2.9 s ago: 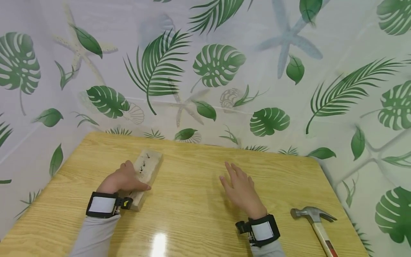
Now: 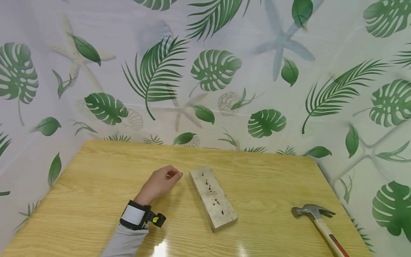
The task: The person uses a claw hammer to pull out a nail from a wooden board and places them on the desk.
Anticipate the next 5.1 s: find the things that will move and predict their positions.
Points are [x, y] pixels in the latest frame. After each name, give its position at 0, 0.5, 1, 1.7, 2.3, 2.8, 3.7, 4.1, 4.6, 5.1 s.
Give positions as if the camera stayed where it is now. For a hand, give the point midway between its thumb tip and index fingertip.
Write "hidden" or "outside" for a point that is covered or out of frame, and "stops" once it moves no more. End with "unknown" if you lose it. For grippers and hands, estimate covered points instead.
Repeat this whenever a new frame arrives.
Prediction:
claw hammer: hidden hidden hidden [212, 186] [196, 185] [196, 173] [235, 193] [241, 190] [230, 180] [213, 161]
left hand: [190, 171] [190, 168] [195, 164] [220, 179] [204, 184] [204, 174] [222, 179] [204, 180] stops

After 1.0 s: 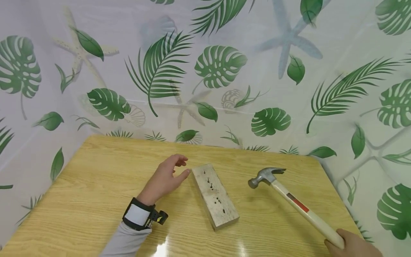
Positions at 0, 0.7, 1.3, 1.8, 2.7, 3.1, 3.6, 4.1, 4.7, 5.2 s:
claw hammer: hidden [215, 185] [198, 183] [199, 171] [240, 194] [245, 191] [233, 180] [216, 159] [214, 157] [223, 169]
left hand: [197, 163] [223, 178] [206, 182] [206, 172] [224, 178] [206, 178] stops

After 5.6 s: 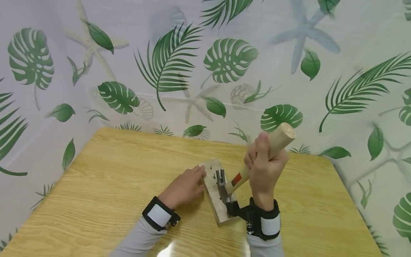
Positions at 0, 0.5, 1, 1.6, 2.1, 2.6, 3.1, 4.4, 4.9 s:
claw hammer: [241, 176] [257, 183] [258, 186] [255, 185] [261, 187] [263, 190] [274, 193] [282, 195] [284, 198]
small dark nail: [220, 179] [226, 180] [222, 181] [218, 179] [220, 182] [219, 179] [181, 152] [128, 165] [126, 169]
left hand: [212, 173] [223, 176] [224, 180] [222, 178] [223, 179] [222, 176] [189, 153] [140, 165] [179, 156]
right hand: [260, 142] [286, 151] [291, 153] [289, 154] [302, 155] [299, 152] [316, 159] [315, 158] [306, 157]

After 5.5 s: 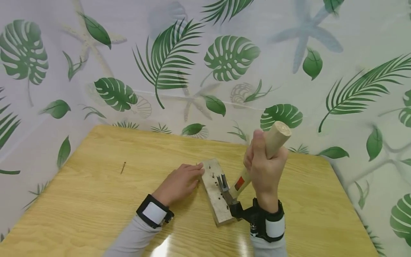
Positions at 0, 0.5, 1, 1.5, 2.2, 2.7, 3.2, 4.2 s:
claw hammer: [243, 179] [227, 158] [218, 149] [219, 147] [230, 166] [244, 175] [257, 184] [258, 187]
small dark nail: [213, 175] [213, 175] hidden hidden [215, 172] [218, 174] [223, 179] [189, 156]
left hand: [209, 172] [208, 172] [207, 171] [207, 172] [207, 172] [207, 171] [222, 179] [196, 158]
right hand: [257, 141] [224, 117] [212, 109] [216, 106] [244, 131] [271, 143] [293, 153] [289, 151]

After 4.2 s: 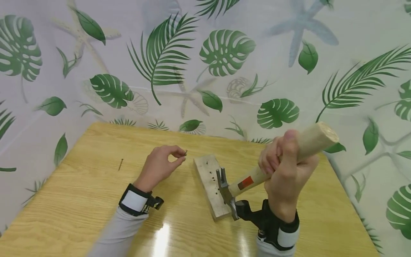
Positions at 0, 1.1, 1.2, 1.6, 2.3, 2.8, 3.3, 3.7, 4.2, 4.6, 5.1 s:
claw hammer: [252, 180] [252, 179] [253, 179] [252, 179] [236, 167] [220, 148] [213, 141] [209, 137] [214, 140] [226, 148] [239, 161]
small dark nail: [186, 153] [128, 161] [128, 161] [129, 163] stops
small dark nail: [207, 162] [207, 162] [207, 162] [207, 162] [207, 162] hidden hidden hidden hidden [209, 157] [216, 156]
left hand: [193, 154] [139, 162] [138, 162] [161, 150] [207, 168] stops
right hand: [283, 144] [280, 142] [279, 142] [273, 141] [254, 134] [220, 108] [207, 102] [204, 99] [214, 98] [242, 113] [264, 135]

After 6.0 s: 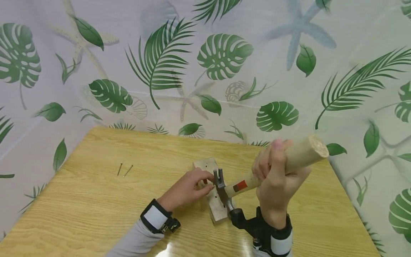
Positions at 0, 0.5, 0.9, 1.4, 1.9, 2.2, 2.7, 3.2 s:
claw hammer: [247, 183] [243, 186] [247, 185] [249, 185] [250, 185] [264, 189] [290, 208] [287, 205]
small dark nail: [217, 178] [211, 176] [170, 158] [137, 167] [135, 167] [134, 169] stops
left hand: [220, 180] [215, 174] [179, 158] [146, 167] [145, 166] [165, 160] [180, 167] [178, 167]
right hand: [274, 151] [269, 150] [271, 149] [271, 149] [272, 148] [284, 148] [299, 160] [287, 157]

